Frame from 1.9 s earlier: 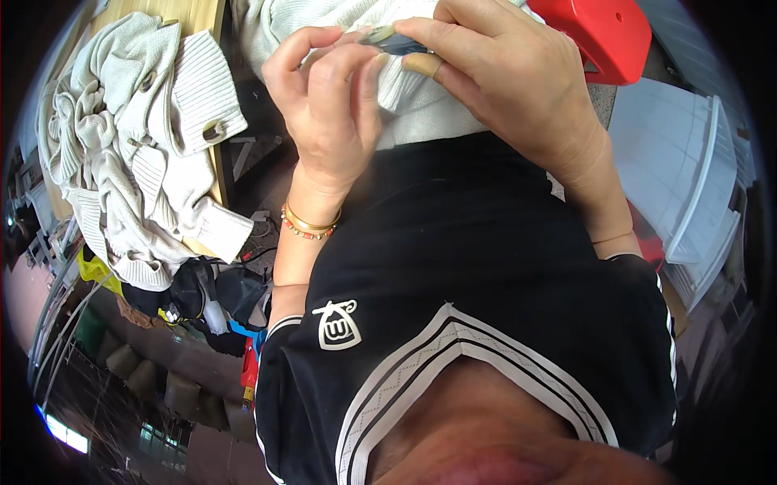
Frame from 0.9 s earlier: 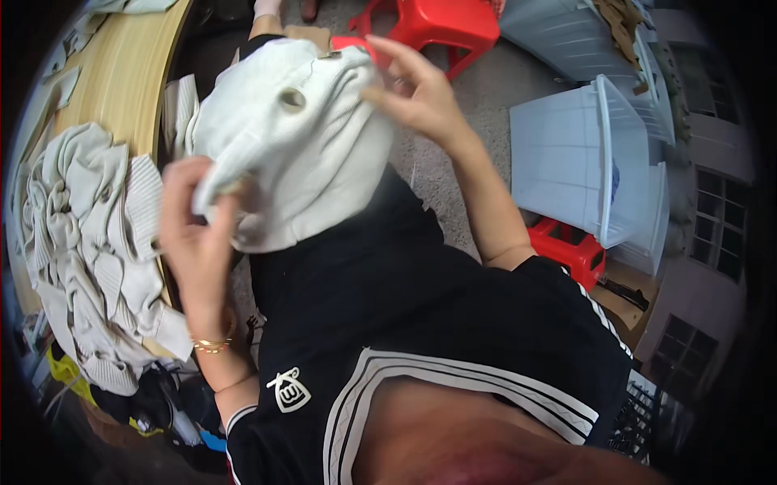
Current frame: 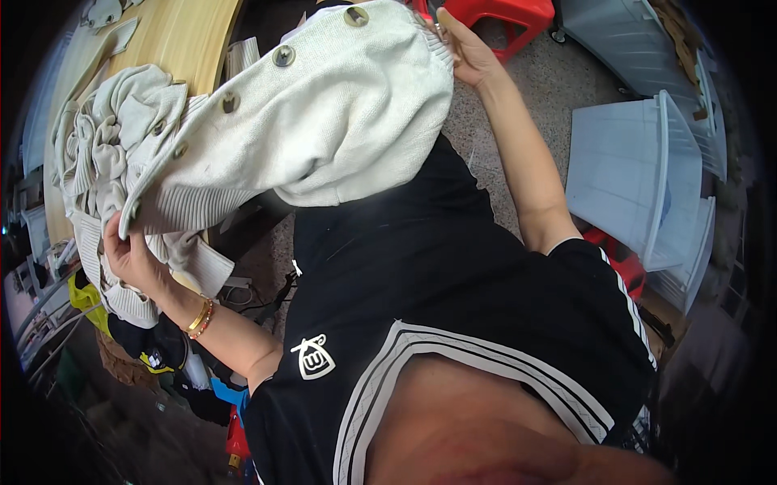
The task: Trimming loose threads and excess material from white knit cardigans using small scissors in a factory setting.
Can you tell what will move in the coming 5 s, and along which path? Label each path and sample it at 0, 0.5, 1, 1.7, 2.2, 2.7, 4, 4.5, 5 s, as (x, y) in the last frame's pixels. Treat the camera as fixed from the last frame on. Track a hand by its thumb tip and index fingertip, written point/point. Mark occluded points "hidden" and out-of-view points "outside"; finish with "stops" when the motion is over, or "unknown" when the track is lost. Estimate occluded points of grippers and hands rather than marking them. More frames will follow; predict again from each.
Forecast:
small thread snips: (438, 24) (519, 51) (579, 61) (405, 75) (303, 152) (303, 144) (408, 97) (362, 131) (399, 113)
white knit cardigan: (322, 115) (335, 136) (343, 144) (350, 151) (302, 175) (302, 161) (358, 140) (349, 150) (355, 132)
left hand: (129, 218)/(120, 214) (135, 219)/(122, 214) (181, 191)/(169, 181) (288, 159)/(314, 157) (258, 170)/(272, 156) (260, 170)/(275, 151) (301, 145)/(314, 128) (304, 146)/(315, 134) (297, 142)/(314, 124)
right hand: (448, 24)/(424, 26) (499, 79)/(497, 71) (559, 66)/(554, 51) (400, 90)/(386, 63) (316, 160)/(293, 135) (316, 158)/(296, 136) (398, 112)/(392, 75) (372, 139)/(360, 111) (395, 121)/(385, 94)

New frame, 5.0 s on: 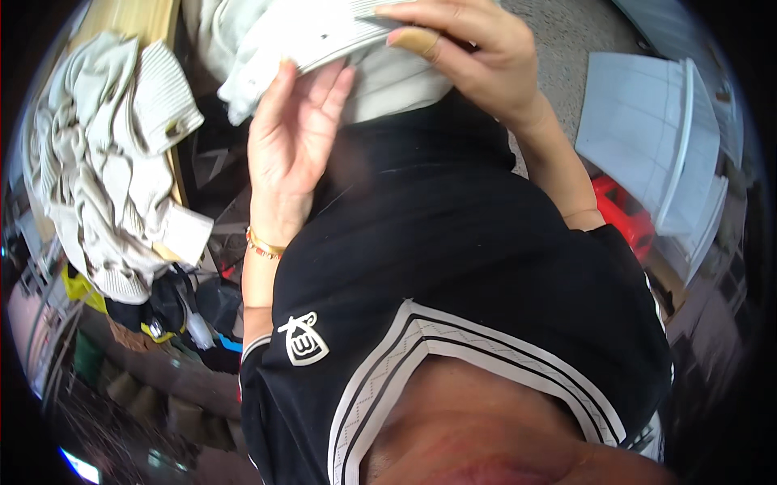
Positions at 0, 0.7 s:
small thread snips: (407, 24) (474, 37)
white knit cardigan: (346, 48) (372, 31)
left hand: (271, 69)/(294, 46) (309, 40)/(335, 21)
right hand: (401, 34)/(387, 0) (448, 46)/(465, 4)

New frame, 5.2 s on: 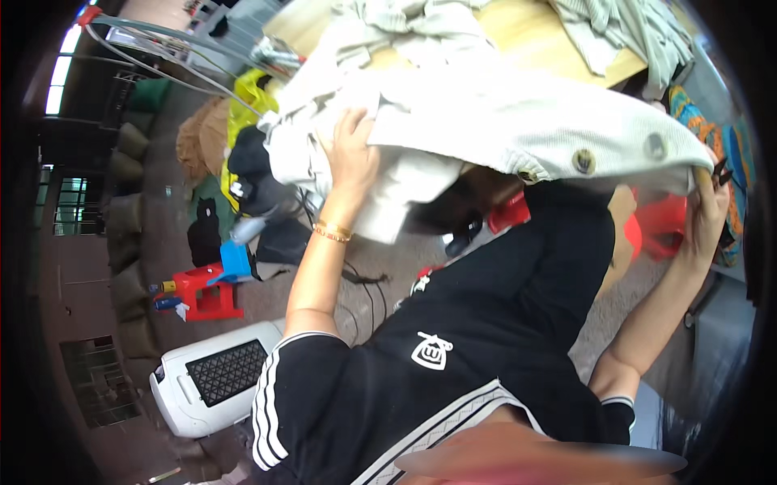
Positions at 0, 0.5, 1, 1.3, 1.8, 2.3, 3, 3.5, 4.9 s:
small thread snips: (721, 173) hidden hidden hidden (619, 367) (650, 281) (621, 277) (599, 241) (594, 233)
white knit cardigan: (486, 121) (540, 170) (592, 231) (563, 220) (576, 238) (577, 236) (573, 242) (569, 239) (568, 237)

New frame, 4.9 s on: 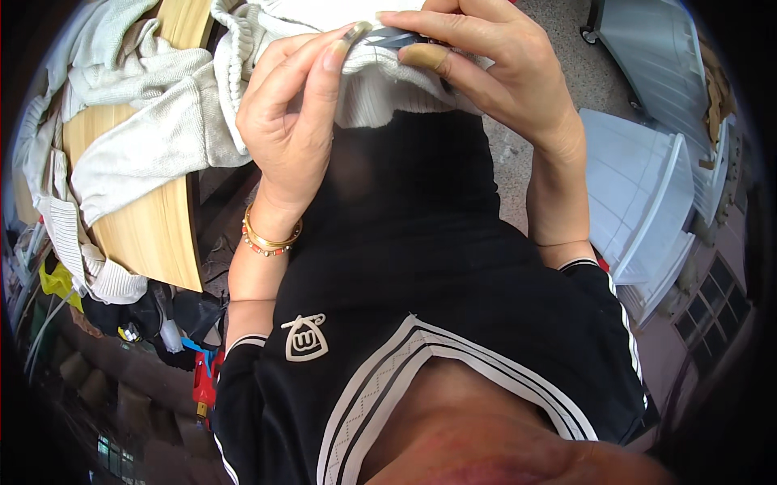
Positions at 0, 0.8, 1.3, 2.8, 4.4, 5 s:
small thread snips: (403, 40) (399, 33) (393, 36) hidden (428, 62) (441, 64)
left hand: (341, 53)/(346, 26) (326, 50)/(337, 29) (334, 48)/(341, 26) (282, 35)/(287, 27) (370, 68)/(375, 51) unknown
right hand: (410, 55)/(398, 14) (412, 48)/(402, 8) (405, 48)/(389, 10) (441, 23)/outside (438, 80)/(438, 41) (444, 78)/(452, 49)

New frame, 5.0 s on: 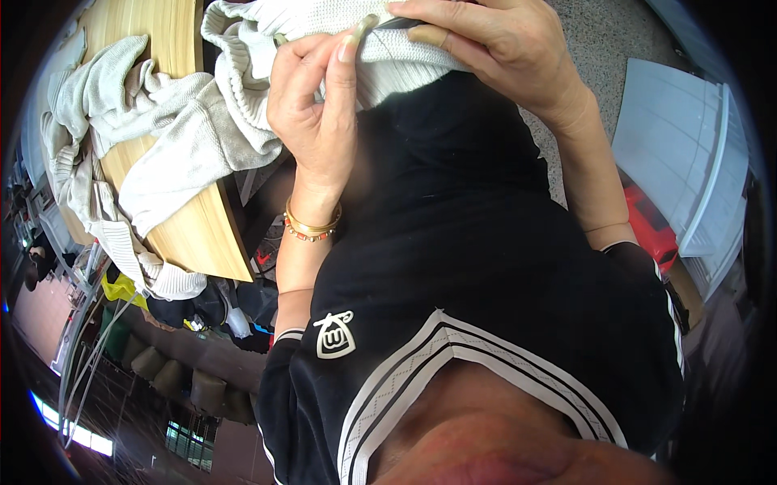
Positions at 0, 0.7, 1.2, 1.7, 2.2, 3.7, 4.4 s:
small thread snips: (408, 23) (398, 28) (400, 21) (484, 24) (451, 23) (395, 15) hidden
white knit cardigan: (369, 57) (369, 57) (367, 57) (342, 51) (337, 28) (318, 32) (318, 26)
right hand: (420, 37)/(411, 4) (411, 42)/(394, 5) (410, 30)/(403, 0) (475, 48)/outside (447, 41)/outside (412, 25)/outside unknown

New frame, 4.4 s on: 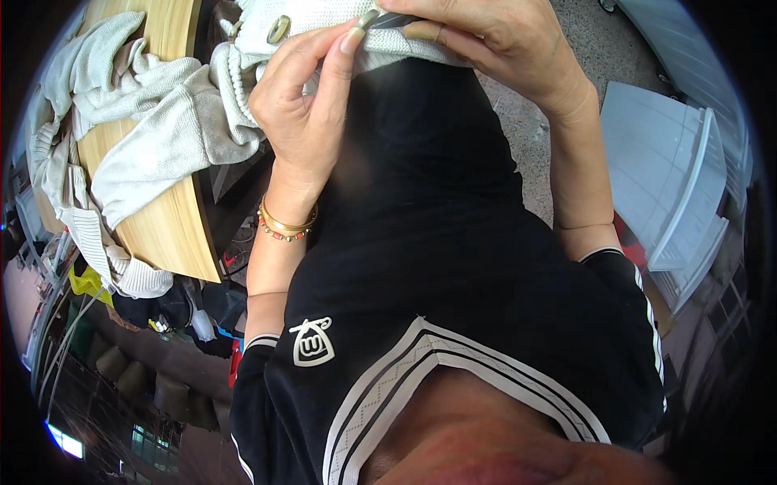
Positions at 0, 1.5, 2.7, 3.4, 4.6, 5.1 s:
small thread snips: hidden (438, 17) (436, 17) (480, 31) (424, 50) (452, 32)
white knit cardigan: (316, 24) (328, 33) (331, 32) (343, 30) (300, 43) (335, 28)
left hand: (353, 38)/(353, 23) (339, 46)/(316, 39) (330, 51)/(324, 51) (386, 66)/(383, 50) (392, 63)/(382, 35) (377, 50)/(375, 34)

